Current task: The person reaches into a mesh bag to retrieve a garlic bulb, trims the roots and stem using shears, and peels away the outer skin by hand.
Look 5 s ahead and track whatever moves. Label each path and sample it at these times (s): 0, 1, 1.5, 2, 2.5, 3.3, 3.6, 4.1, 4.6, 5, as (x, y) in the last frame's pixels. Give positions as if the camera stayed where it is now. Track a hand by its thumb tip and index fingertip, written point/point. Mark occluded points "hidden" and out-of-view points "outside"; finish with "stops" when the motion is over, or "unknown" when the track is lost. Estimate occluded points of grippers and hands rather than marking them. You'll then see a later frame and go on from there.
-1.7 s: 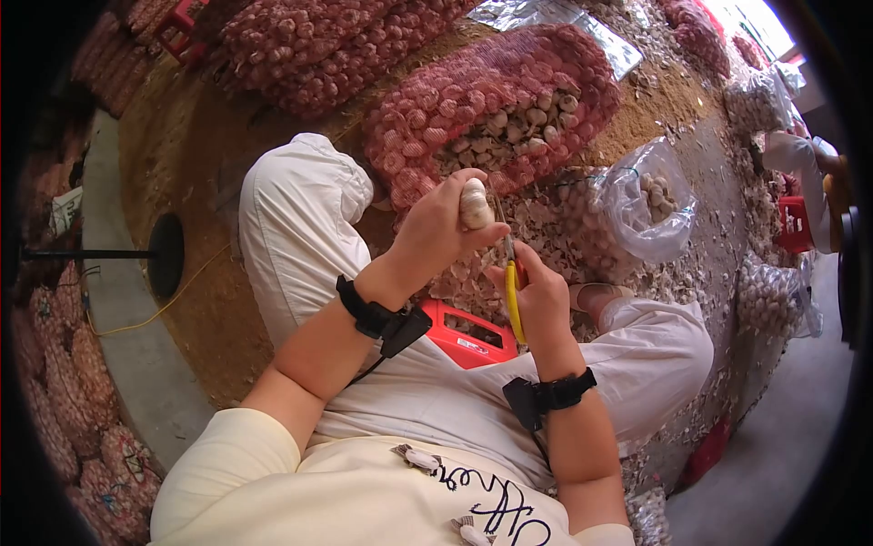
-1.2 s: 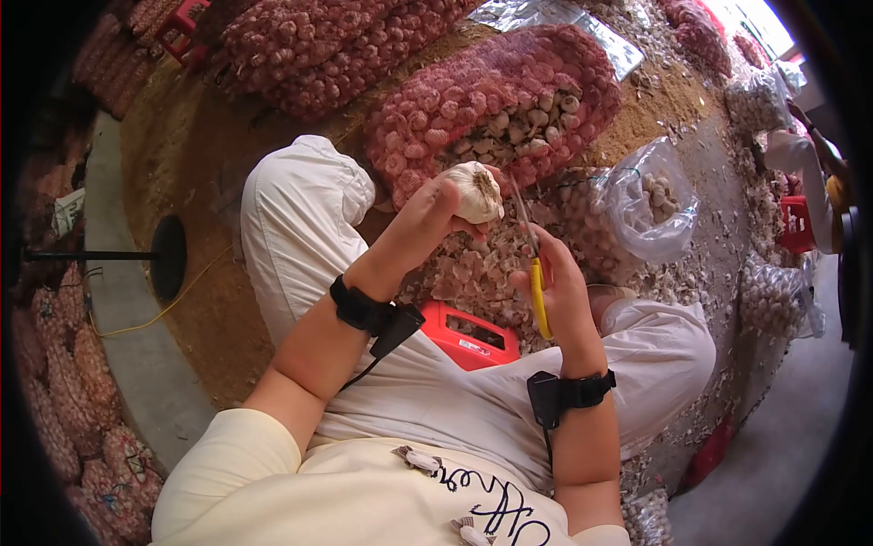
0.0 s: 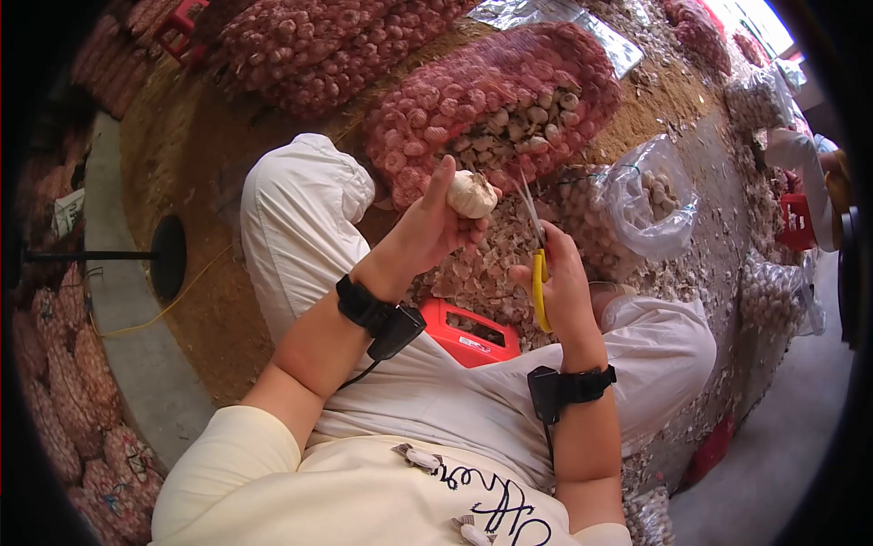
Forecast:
white garlic bulb: (472, 194) (523, 237) (520, 244) (533, 239) (533, 238) (525, 237) (523, 244) (524, 259) (535, 249) (510, 223)
shears with red and yellow handles: (539, 242) (564, 235) (561, 234) (549, 239) (576, 225) (568, 228) (576, 228) (578, 230) (592, 228) (595, 244)
left hand: (443, 157)/(495, 197) (520, 264)/(531, 217) (513, 231)/(509, 220) (512, 248)/(514, 229) (504, 217)/(507, 213) (518, 224)/(527, 217) (529, 262)/(515, 217) (527, 252)/(512, 239) (525, 261)/(532, 222) (501, 262)/(521, 183)
right hand: (514, 263)/(537, 225) (522, 257)/(549, 212) (519, 261)/(545, 214) (513, 255)/(550, 216) (546, 238)/(550, 215) (535, 246)/(545, 211) (545, 242)/(554, 209) (543, 251)/(556, 216) (559, 243)/(563, 212) (588, 257)/(561, 227)

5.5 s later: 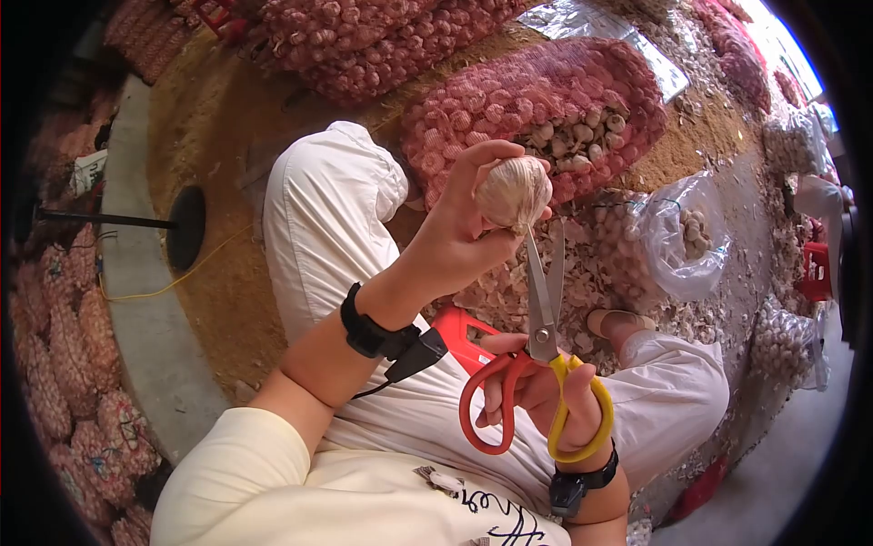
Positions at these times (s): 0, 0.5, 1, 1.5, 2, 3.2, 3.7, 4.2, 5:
white garlic bulb: (514, 192) (514, 195) (519, 203) (563, 255) (570, 301) (541, 225) (522, 201) (521, 198) hidden
shears with red and yellow handles: (543, 343) (539, 343) (545, 338) (621, 286) (621, 292) (620, 322) (542, 356) stops
left hand: (518, 235)/(516, 143) (515, 240)/(516, 148) (516, 246)/(521, 156) (562, 298)/(561, 210) (568, 313)/(564, 280) (549, 268)/(557, 175) (517, 250)/(531, 147) (515, 250)/(528, 140) unknown
right hand: (606, 357)/(485, 342) (603, 357)/(481, 344) (607, 351)/(489, 339) (607, 309)/(593, 264) (593, 315)/(595, 273) (657, 360)/(569, 305) (600, 378)/(486, 361) unknown

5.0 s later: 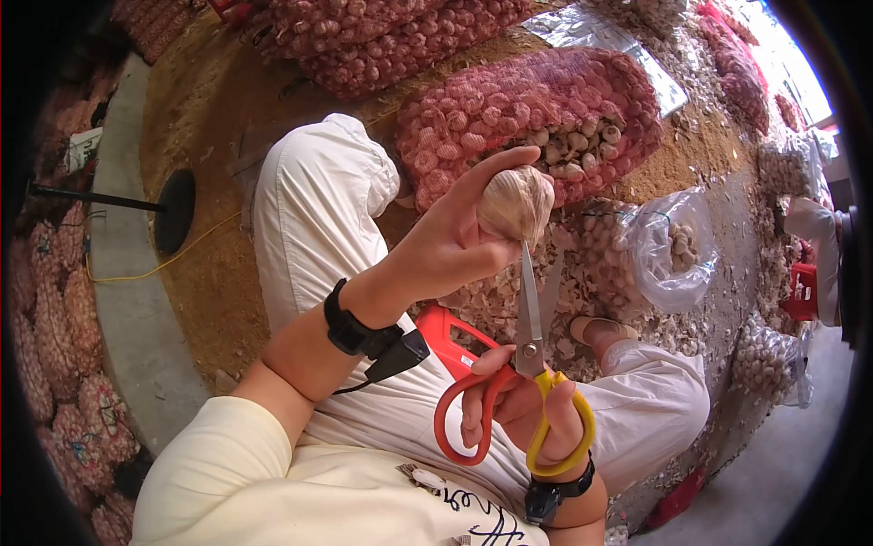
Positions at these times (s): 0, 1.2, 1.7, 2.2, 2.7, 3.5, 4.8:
white garlic bulb: hidden (533, 234) (573, 296) (564, 297) (576, 295) (582, 293) (560, 307)
shears with red and yellow handles: (529, 356) (533, 353) (620, 296) (619, 294) (622, 291) (634, 292) (600, 286)
right hand: (589, 377)/(473, 361) (586, 374)/(482, 355) (612, 307)/(594, 266) (587, 304)/(591, 272) (598, 300)/(593, 270) (617, 299)/(607, 267) (584, 295)/(568, 277)

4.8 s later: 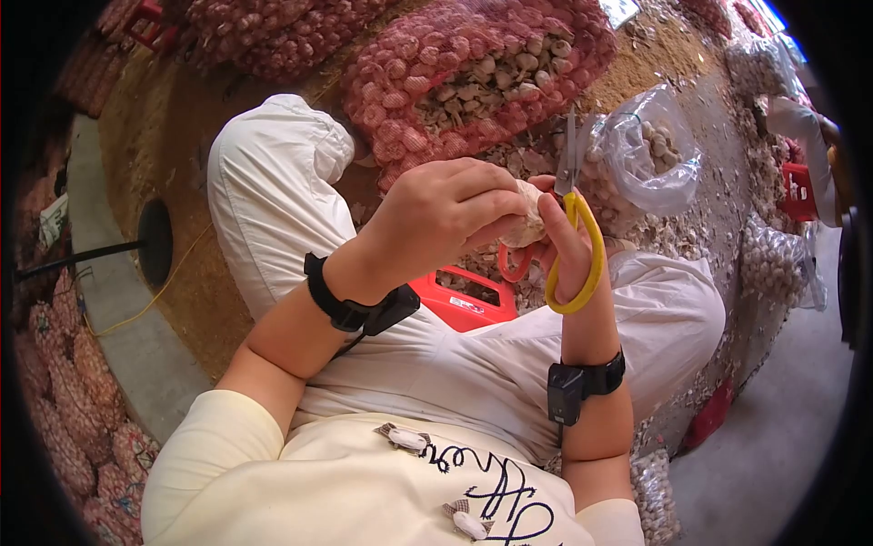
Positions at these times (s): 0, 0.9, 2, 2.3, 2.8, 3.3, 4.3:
white garlic bulb: (522, 214) (526, 208) (528, 205) (541, 195) (526, 191) (524, 192) (532, 187)
shears with red and yellow handles: (565, 184) (579, 178) (583, 179) (591, 177) (584, 179) stops
left hand: (510, 219)/(520, 207) (485, 167)/(476, 159) (480, 192)/(505, 185) (488, 166)/(484, 131) (522, 199)/(524, 183) (511, 208)/(528, 188) (503, 202)/(508, 175)
right hand: (548, 196)/(529, 183) (549, 197)/(541, 175) (560, 194)/(542, 171) (575, 187)/(548, 160) (551, 194)/(546, 168) (545, 197)/(554, 167) (527, 200)/(557, 166)

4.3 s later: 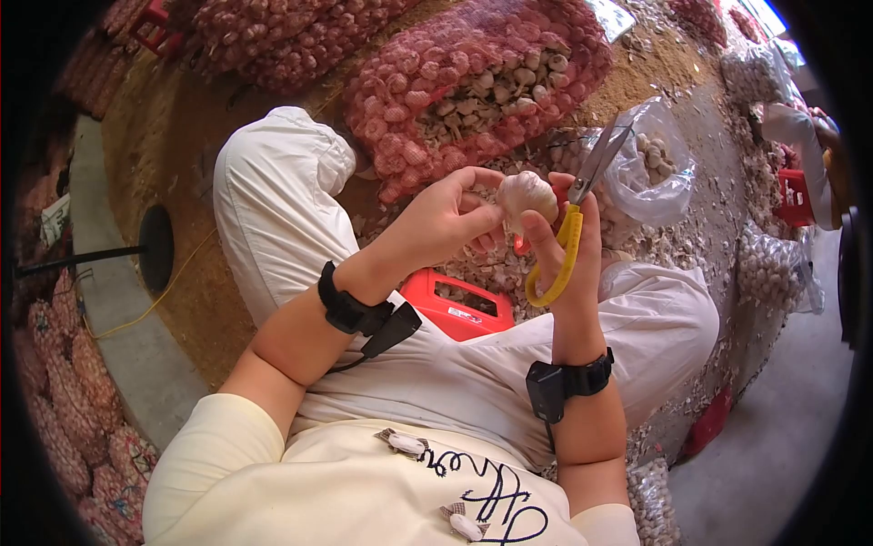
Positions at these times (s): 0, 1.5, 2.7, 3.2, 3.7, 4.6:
shears with red and yellow handles: (577, 192) (552, 219) (572, 207) (570, 204) (572, 200) (584, 197)
left hand: (500, 215)/(504, 189) (495, 218)/(498, 224) (494, 210)/(491, 211) (515, 217)/(500, 223) (508, 214)/(497, 217) (499, 200)/(483, 197)
right hand: (522, 213)/(551, 179) (504, 227)/(546, 188) (517, 216)/(555, 185) (526, 213)/(556, 185) (521, 213)/(555, 181) (537, 206)/(558, 182)

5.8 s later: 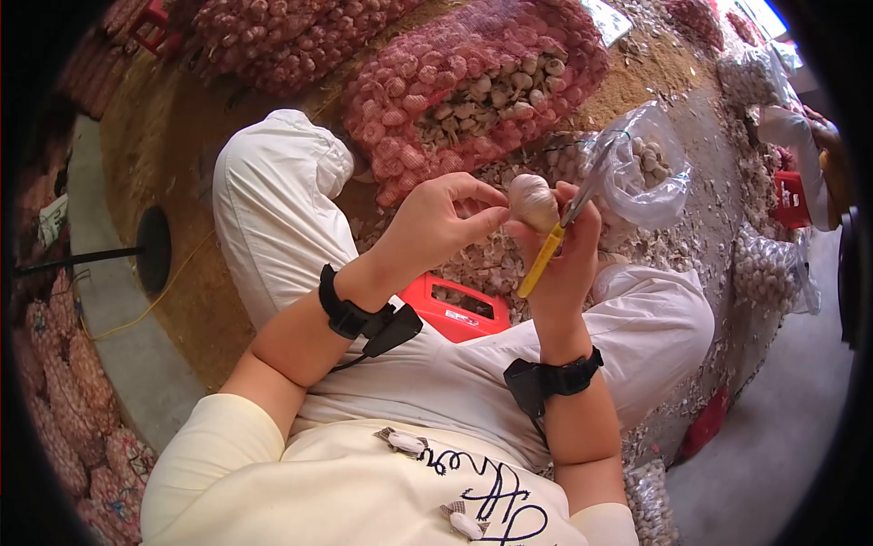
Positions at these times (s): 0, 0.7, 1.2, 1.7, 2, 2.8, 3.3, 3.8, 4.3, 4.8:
white garlic bulb: (532, 202) (527, 208) (521, 213) (515, 220) (522, 221) (521, 221) (517, 205) (515, 203) (519, 210) (514, 213)
shears with red and yellow handles: (567, 214) (574, 216) (568, 201) (562, 201) (561, 199) (559, 197) (578, 191) (565, 197) (559, 205) (554, 203)
left hand: (502, 213)/(501, 206) (486, 200)/(480, 195) (517, 224)/(520, 197) (494, 190)/(508, 208) (490, 194)/(499, 181) (516, 225)/(526, 208) (499, 215)/(499, 181) (501, 214)/(508, 187) (495, 215)/(509, 198) (495, 212)/(500, 201)
right hand: (509, 224)/(561, 189) (510, 227)/(554, 191) (541, 215)/(542, 187) (536, 222)/(532, 188) (545, 217)/(530, 187) (555, 214)/(529, 188) (546, 213)/(550, 176) (515, 224)/(539, 179) (511, 228)/(540, 181) (507, 230)/(534, 184)

